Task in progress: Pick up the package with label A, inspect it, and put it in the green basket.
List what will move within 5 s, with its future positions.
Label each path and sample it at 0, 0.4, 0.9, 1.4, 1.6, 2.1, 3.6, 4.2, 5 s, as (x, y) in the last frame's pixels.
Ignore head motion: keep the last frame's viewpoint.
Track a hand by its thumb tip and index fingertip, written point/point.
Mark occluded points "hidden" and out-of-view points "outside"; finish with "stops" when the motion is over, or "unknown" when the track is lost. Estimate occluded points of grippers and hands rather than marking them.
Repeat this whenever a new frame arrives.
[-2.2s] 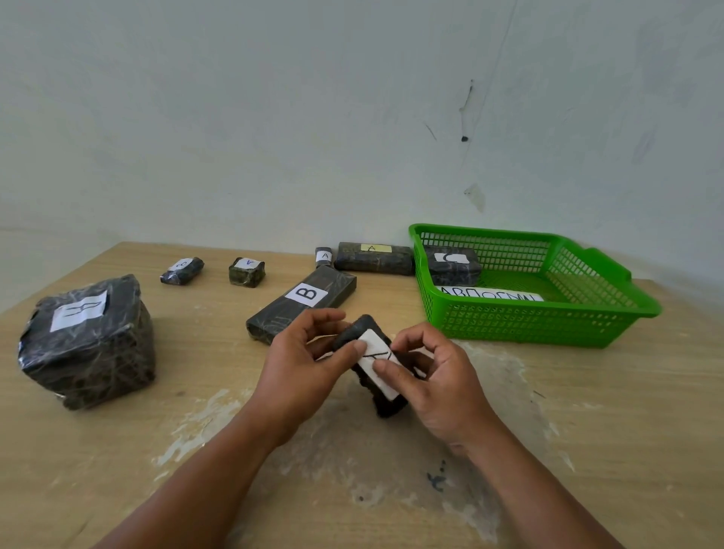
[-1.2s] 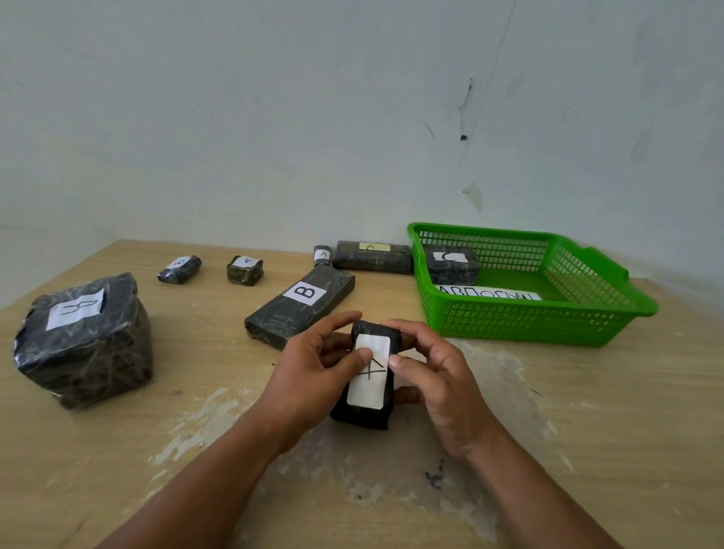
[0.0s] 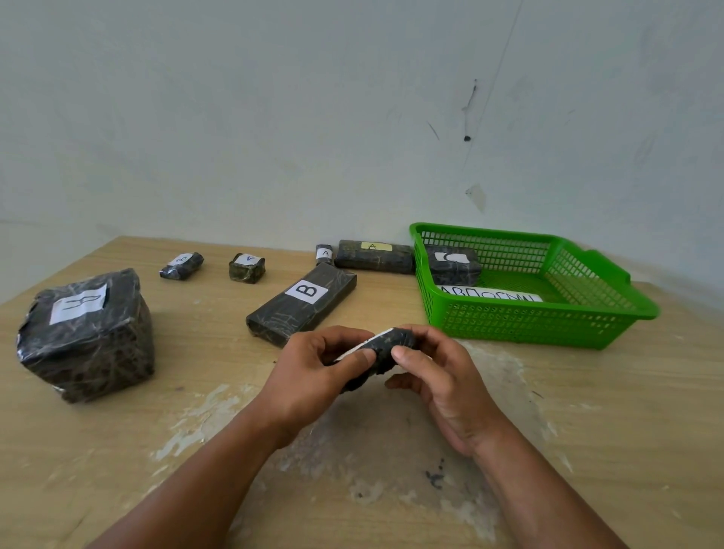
small black package with white label A: (371, 354) (378, 349) (375, 352) (379, 356) (378, 358) (380, 353) (377, 338) (370, 340) (383, 370)
left hand: (368, 354)/(380, 343) (359, 351)/(367, 340) (356, 337)/(370, 330) (362, 346)/(372, 331) (361, 348)/(372, 336) (361, 360)/(369, 326) (339, 321)/(355, 320) (355, 336)/(351, 315) (366, 340)/(374, 323)
right hand: (397, 348)/(390, 336) (401, 341)/(391, 337) (407, 326)/(400, 350) (398, 344)/(391, 332) (396, 348)/(390, 335) (394, 344)/(394, 332) (403, 335)/(387, 323) (407, 341)/(385, 328) (389, 353)/(385, 361)

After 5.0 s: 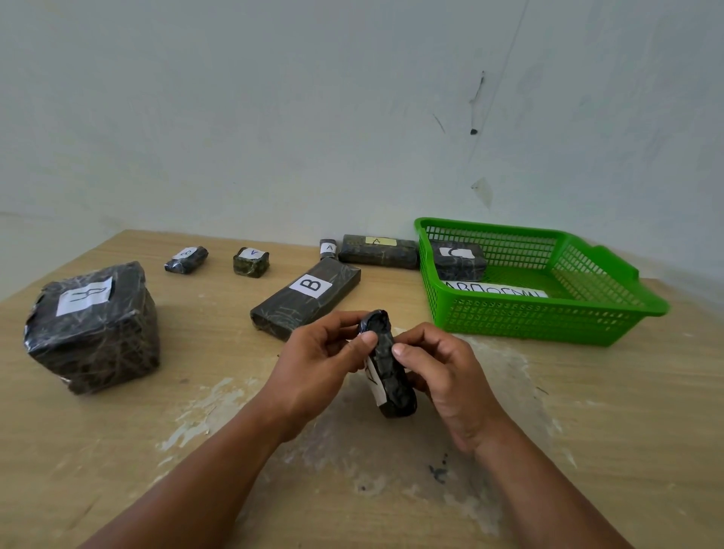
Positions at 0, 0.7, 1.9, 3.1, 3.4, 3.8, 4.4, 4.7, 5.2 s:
small black package with white label A: (387, 364) (389, 377) (384, 386) (378, 379) (378, 368) (383, 359) (398, 329) (426, 288) (507, 241)
left hand: (371, 334)/(379, 317) (380, 345)/(387, 326) (385, 348)/(390, 331) (362, 334)/(374, 336) (355, 326)/(367, 325) (369, 344)/(367, 316) (385, 331)/(379, 284) (415, 294)/(405, 262) (445, 246)/(440, 219)
right hand: (394, 347)/(389, 356) (393, 335)/(396, 357) (402, 336)/(396, 335) (398, 342)/(396, 331) (388, 350)/(390, 325) (386, 344)/(397, 334) (407, 361)/(412, 304) (447, 316)/(448, 263) (525, 259)/(524, 220)

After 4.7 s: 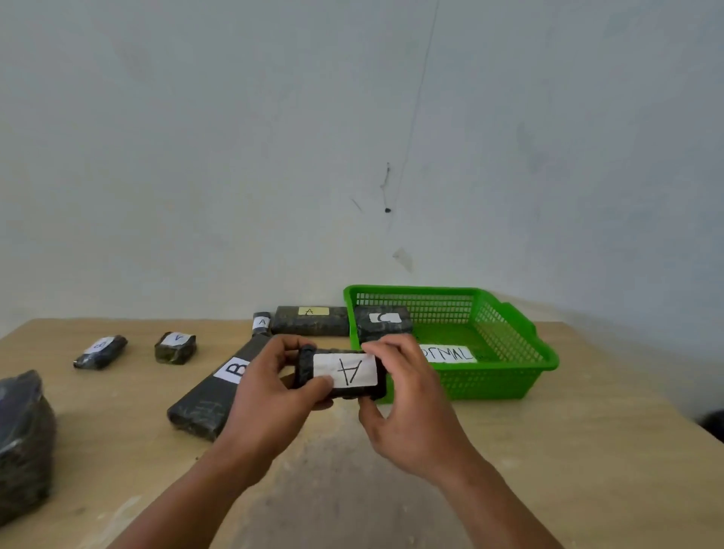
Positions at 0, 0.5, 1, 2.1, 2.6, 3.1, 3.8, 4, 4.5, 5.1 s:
small black package with white label A: (342, 372) (420, 311) (385, 344) (386, 344) (380, 346) (384, 350) (391, 340) (390, 346) stops
left hand: (329, 382)/(318, 351) (363, 322)/(359, 295) (362, 333)/(355, 310) (346, 359)/(336, 325) (359, 345)/(356, 310) (367, 356)/(362, 341) (365, 358)/(356, 347) (367, 356)/(360, 337) (364, 358)/(363, 344) (342, 380)/(337, 337)
right hand: (361, 400)/(360, 347) (436, 328)/(433, 291) (396, 356)/(395, 330) (417, 334)/(406, 331) (387, 359)/(380, 330) (385, 368)/(386, 336) (408, 335)/(409, 333) (402, 341)/(412, 342) (403, 345)/(413, 343) (369, 311)/(370, 313)

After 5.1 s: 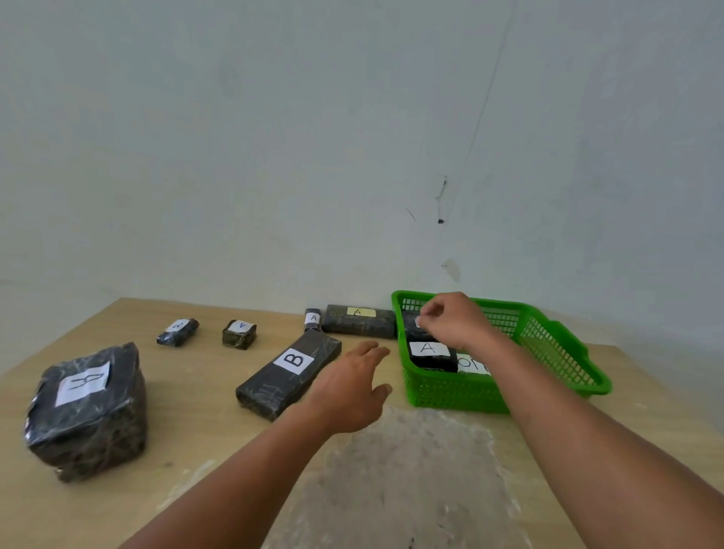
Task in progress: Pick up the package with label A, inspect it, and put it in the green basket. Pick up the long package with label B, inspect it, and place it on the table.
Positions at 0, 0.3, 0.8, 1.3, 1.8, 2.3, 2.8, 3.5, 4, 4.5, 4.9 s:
long flat black package with label B: (290, 371) (302, 363) (314, 377) (332, 412) (341, 421) (341, 424) (338, 420) (351, 404) (341, 477) (352, 479) (356, 398)
left hand: (391, 381)/(387, 340) (316, 380)/(292, 350) (293, 419)/(273, 359) (286, 463)/(288, 365) (302, 410)/(299, 391) (296, 408)/(294, 395) (303, 399)/(292, 387) (311, 436)/(286, 398) (350, 396)/(348, 367) (359, 396)/(356, 372) (344, 396)/(338, 355)
right hand: (419, 319)/(419, 321) (351, 343)/(347, 341) (354, 362)/(373, 349) (385, 386)/(378, 383) (397, 395)/(388, 383) (387, 408)/(387, 402) (375, 415)/(385, 382) (406, 400)/(415, 379) (381, 396)/(373, 371) (377, 414)/(392, 366) (378, 407)/(385, 367)

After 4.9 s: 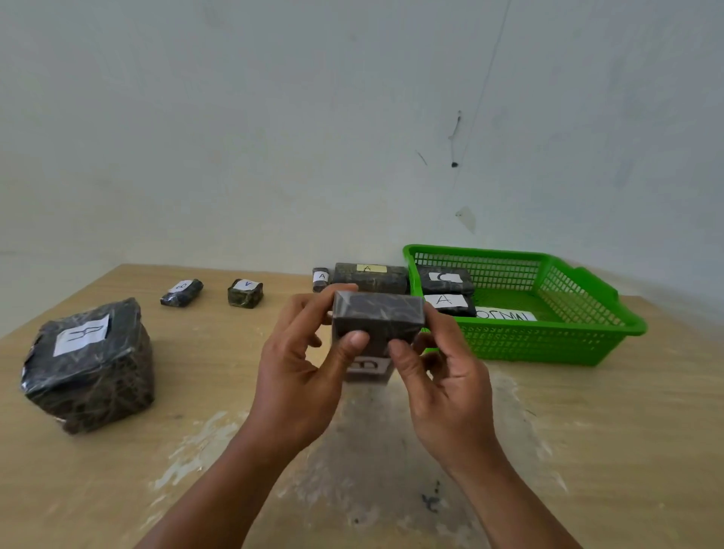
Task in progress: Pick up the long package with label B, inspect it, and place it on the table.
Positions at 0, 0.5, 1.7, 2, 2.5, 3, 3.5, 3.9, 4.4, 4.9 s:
long flat black package with label B: (373, 336) (376, 340) (378, 317) (382, 313) (372, 343) (373, 356) (375, 356) (373, 352) (369, 346) (371, 429)
left hand: (361, 329)/(352, 289) (359, 345)/(358, 310) (353, 362)/(345, 312) (354, 369)/(351, 312) (313, 347)/(309, 321) (309, 331)/(316, 317) (314, 335)/(318, 319) (319, 359)/(320, 306) (331, 361)/(311, 330) (367, 362)/(354, 332)
right hand: (399, 341)/(404, 301) (402, 351)/(393, 319) (376, 373)/(402, 315) (367, 375)/(410, 316) (424, 332)/(446, 320) (433, 350)/(428, 320) (435, 335)/(429, 323) (435, 376)/(425, 315) (427, 346)/(443, 298) (405, 339)/(391, 321)

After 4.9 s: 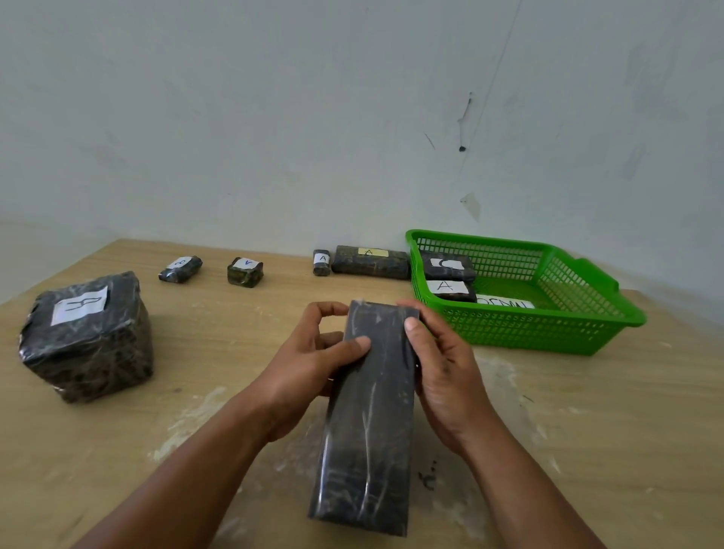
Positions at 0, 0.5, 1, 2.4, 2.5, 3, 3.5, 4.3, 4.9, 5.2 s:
long flat black package with label B: (371, 408) (381, 422) (353, 412) (362, 381) (354, 371) (358, 322) (365, 320) (359, 312) (348, 320) (329, 316)
left hand: (370, 341)/(357, 312) (364, 329)/(373, 320) (378, 325)/(375, 306) (370, 350)/(370, 318) (352, 340)/(355, 310) (336, 316)/(340, 285) (365, 329)/(352, 290) (364, 333)/(355, 291) (360, 334)/(362, 296) (368, 326)/(315, 271)
right hand: (408, 321)/(394, 303) (398, 336)/(386, 307) (390, 327)/(380, 307) (417, 324)/(403, 299) (414, 330)/(408, 298) (379, 347)/(390, 301) (370, 356)/(374, 312) (380, 347)/(376, 318) (387, 332)/(385, 321) (398, 328)/(405, 307)

